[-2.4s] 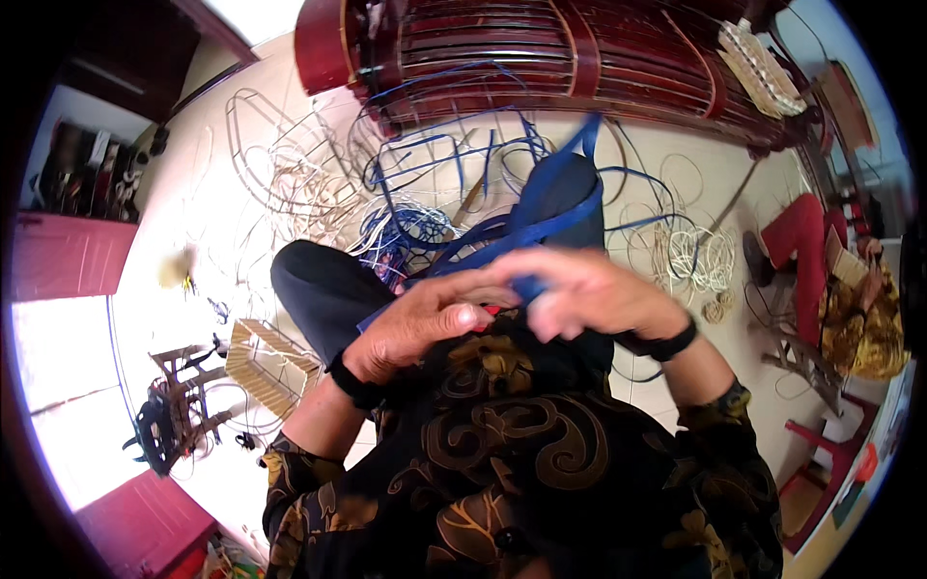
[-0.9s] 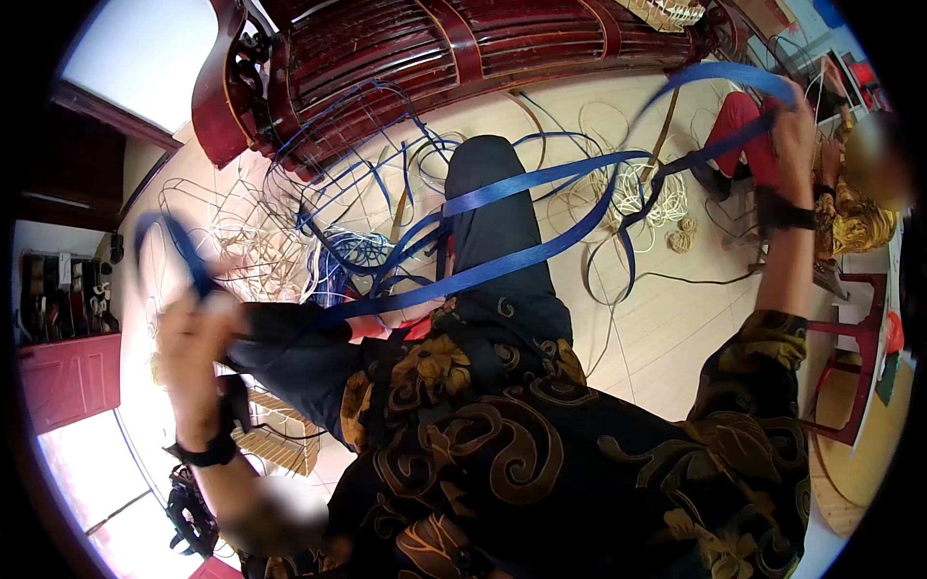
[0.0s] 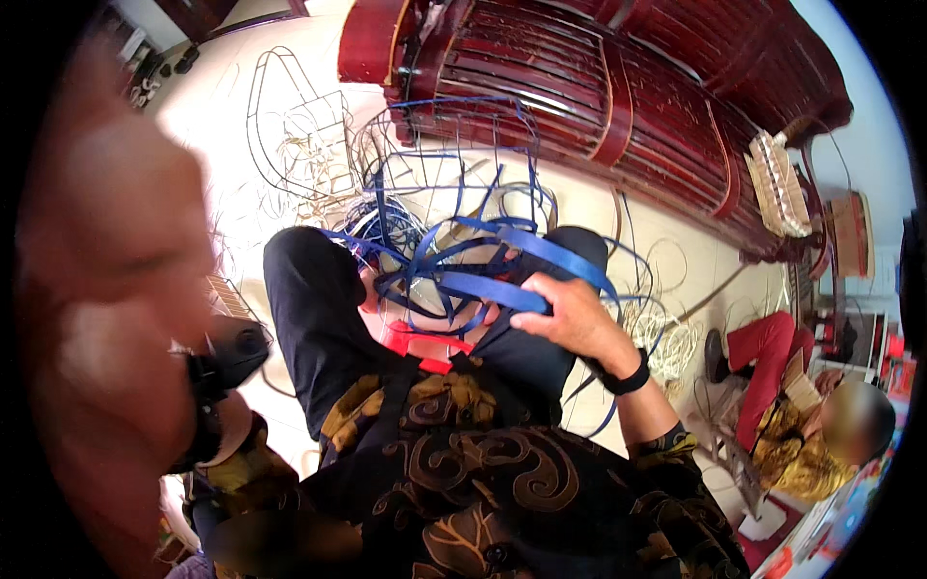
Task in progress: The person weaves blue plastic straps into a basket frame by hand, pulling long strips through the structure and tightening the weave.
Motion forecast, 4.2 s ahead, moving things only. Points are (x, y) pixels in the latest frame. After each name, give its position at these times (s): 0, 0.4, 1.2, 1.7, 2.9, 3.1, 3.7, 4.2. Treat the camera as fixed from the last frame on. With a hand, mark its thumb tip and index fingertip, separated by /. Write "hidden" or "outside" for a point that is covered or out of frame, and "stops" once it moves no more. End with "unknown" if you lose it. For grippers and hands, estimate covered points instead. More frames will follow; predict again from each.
long blue plastic strap: (500, 292) (459, 292) (355, 257) (460, 275) (369, 280) (390, 290) stops
left hand: (177, 539)/(120, 296) (53, 286)/(77, 184) (144, 178)/(162, 147) (425, 313)/(442, 295) (384, 290)/(424, 273) (391, 318)/(410, 314) (402, 323)/(410, 319) (403, 324)/(407, 326)
right hand: (517, 323)/(525, 299) (481, 315)/(488, 304) (644, 399)/(651, 395) (437, 346)/(448, 321) (441, 316)/(441, 310) (436, 321)/(431, 327) (422, 331)/(420, 336) (419, 331)/(418, 337)

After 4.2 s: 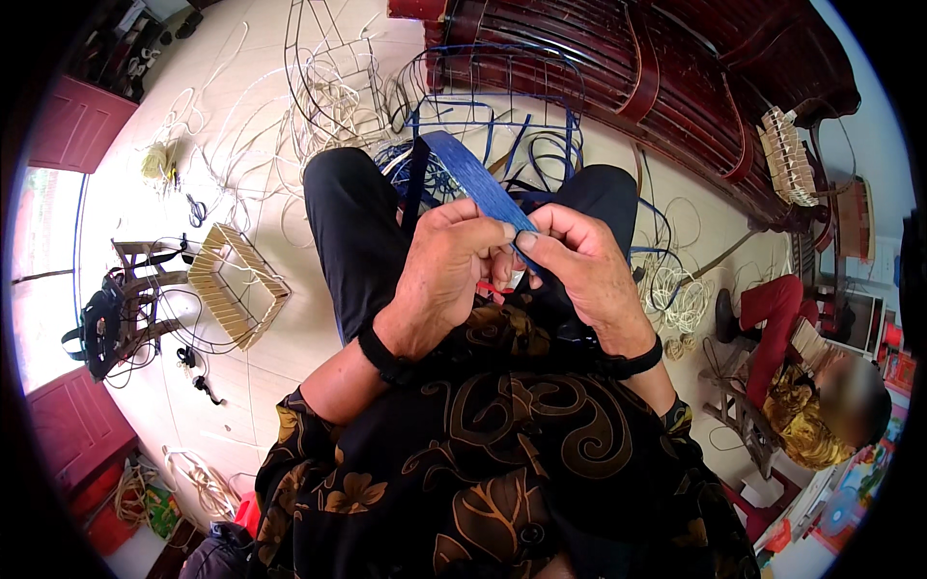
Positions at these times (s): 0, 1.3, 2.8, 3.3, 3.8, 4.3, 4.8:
long blue plastic strap: (490, 197) (470, 195) (468, 214) (470, 212) (482, 210) stops
left hand: (507, 227)/(510, 229) (492, 236)/(497, 236) (467, 239)/(485, 234) (471, 238)/(487, 237) (493, 240)/(501, 241) stops
right hand: (522, 235)/(517, 244) (503, 238)/(506, 245) (488, 252)/(485, 253) (493, 251)/(488, 250) (508, 247)/(506, 257) stops

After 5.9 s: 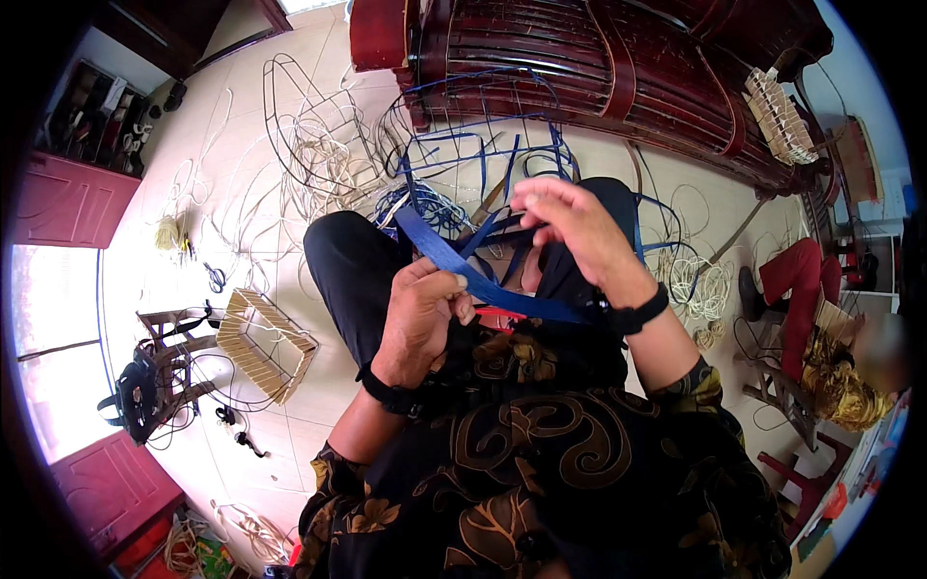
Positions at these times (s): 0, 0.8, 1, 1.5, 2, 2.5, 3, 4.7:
long blue plastic strap: (466, 275) (426, 277) (426, 278) (435, 292) (474, 313) (483, 307) (483, 307) (500, 263)
wire basket frame with blue wrapping: (481, 135) (481, 135) (483, 134) (494, 157) (528, 201) (533, 206) (531, 209) (525, 190)
left hand: (458, 281)/(466, 276) (384, 267)/(392, 261) (381, 269)/(390, 260) (388, 278)/(397, 272) (409, 299)/(411, 296) (423, 288)/(425, 286) (427, 289)/(430, 286) (491, 266)/(491, 265)
right hand: (529, 200)/(514, 196) (484, 86)/(479, 95) (498, 106)/(483, 116) (539, 171)/(544, 199) (590, 248)/(592, 270) (583, 249)/(582, 266) (583, 250)/(582, 268) (519, 289)/(518, 285)

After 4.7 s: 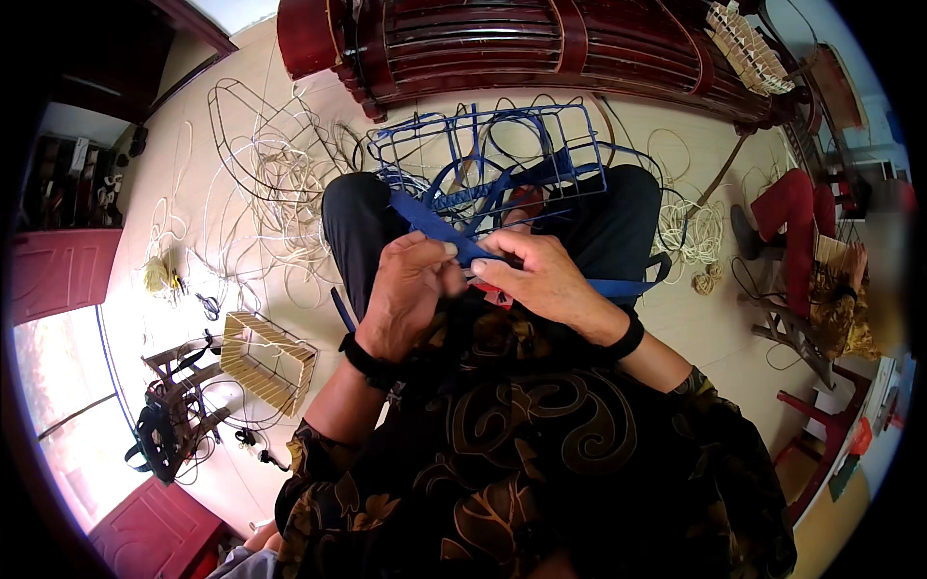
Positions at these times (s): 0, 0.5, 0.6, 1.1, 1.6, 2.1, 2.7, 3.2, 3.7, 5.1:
long blue plastic strap: (456, 243) (438, 244) (435, 244) (439, 244) (439, 250) (437, 252) (443, 255) (442, 251) (435, 242) (412, 191)
left hand: (448, 247)/(448, 247) (446, 259)/(441, 260) (445, 260)/(441, 261) (449, 264)/(446, 264) (450, 271)/(449, 272) (448, 279)/(441, 279) (442, 269)/(446, 266) (443, 263)/(452, 254) (424, 252)/(438, 244) (143, 250)/(150, 254)
right hand: (479, 267)/(481, 262) (460, 260)/(462, 265) (459, 261)/(460, 266) (466, 263)/(463, 268) (470, 265)/(471, 267) (464, 273)/(476, 266) (464, 266)/(461, 272) (461, 254)/(460, 268) (473, 257)/(476, 269) (765, 237)/(761, 247)

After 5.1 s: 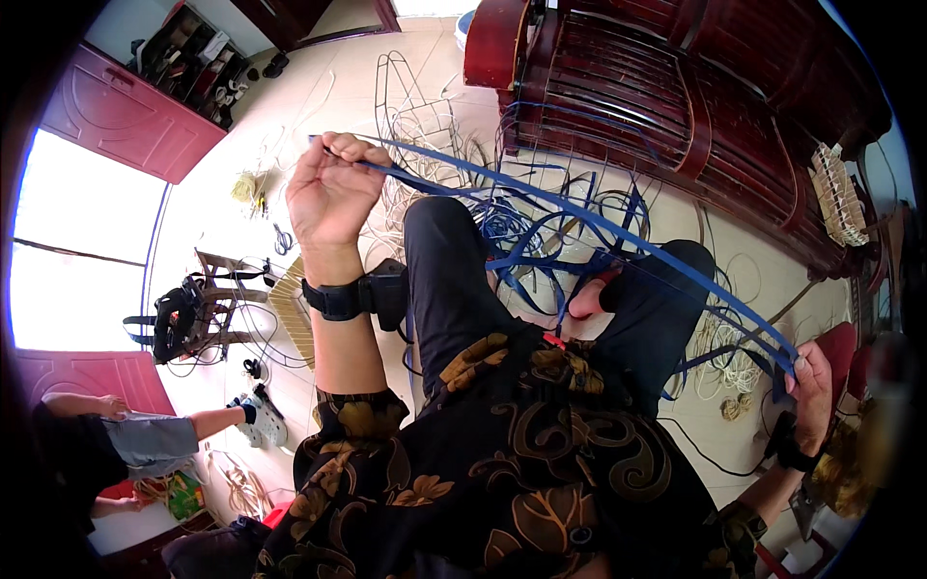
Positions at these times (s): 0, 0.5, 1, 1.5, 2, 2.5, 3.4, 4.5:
long blue plastic strap: (579, 213) (567, 296) (425, 331) (540, 283) (556, 298) (529, 276) (526, 268) (557, 260)
left hand: (308, 142)/(314, 149) (401, 244)/(410, 244) (172, 268)/(176, 263) (359, 219)/(369, 219) (390, 214)/(410, 209) (508, 250)/(526, 242) (525, 287)/(528, 287) (509, 231)/(514, 238)
right hand: (801, 354)/(795, 364) (742, 373)/(747, 384) (713, 348)/(718, 352) (780, 355)/(782, 365) (770, 400)/(772, 407) (593, 281)/(587, 264) (558, 279)/(566, 281) (640, 297)/(632, 292)

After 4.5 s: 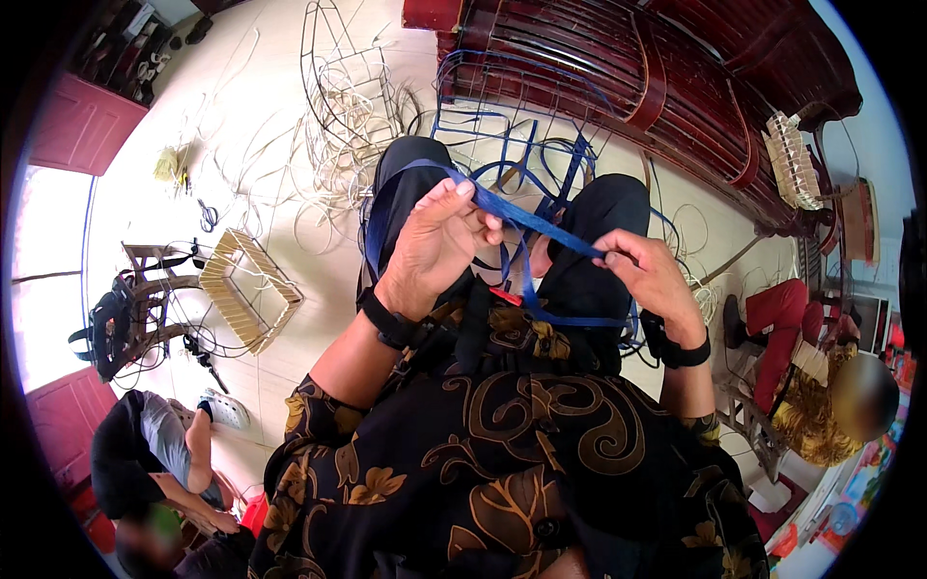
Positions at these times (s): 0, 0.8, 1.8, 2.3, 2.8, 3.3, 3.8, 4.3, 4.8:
long blue plastic strap: (514, 216) (485, 194) (477, 254) (459, 241) (513, 180) (526, 242) (507, 305) (481, 279) (511, 267)
left hand: (459, 185)/(466, 193) (485, 232)/(483, 248) (242, 309)/(246, 307) (485, 275)/(492, 273) (568, 235)/(550, 240) (323, 255)/(324, 265) (177, 275)/(180, 282) (427, 223)/(424, 208) (502, 270)/(488, 273)
right hand: (605, 254)/(595, 249) (580, 188)/(577, 198) (750, 284)/(755, 276) (512, 258)/(514, 254) (564, 258)/(563, 264) (739, 256)/(737, 258) (779, 289)/(781, 295) (530, 257)/(544, 233) (521, 258)/(523, 257)

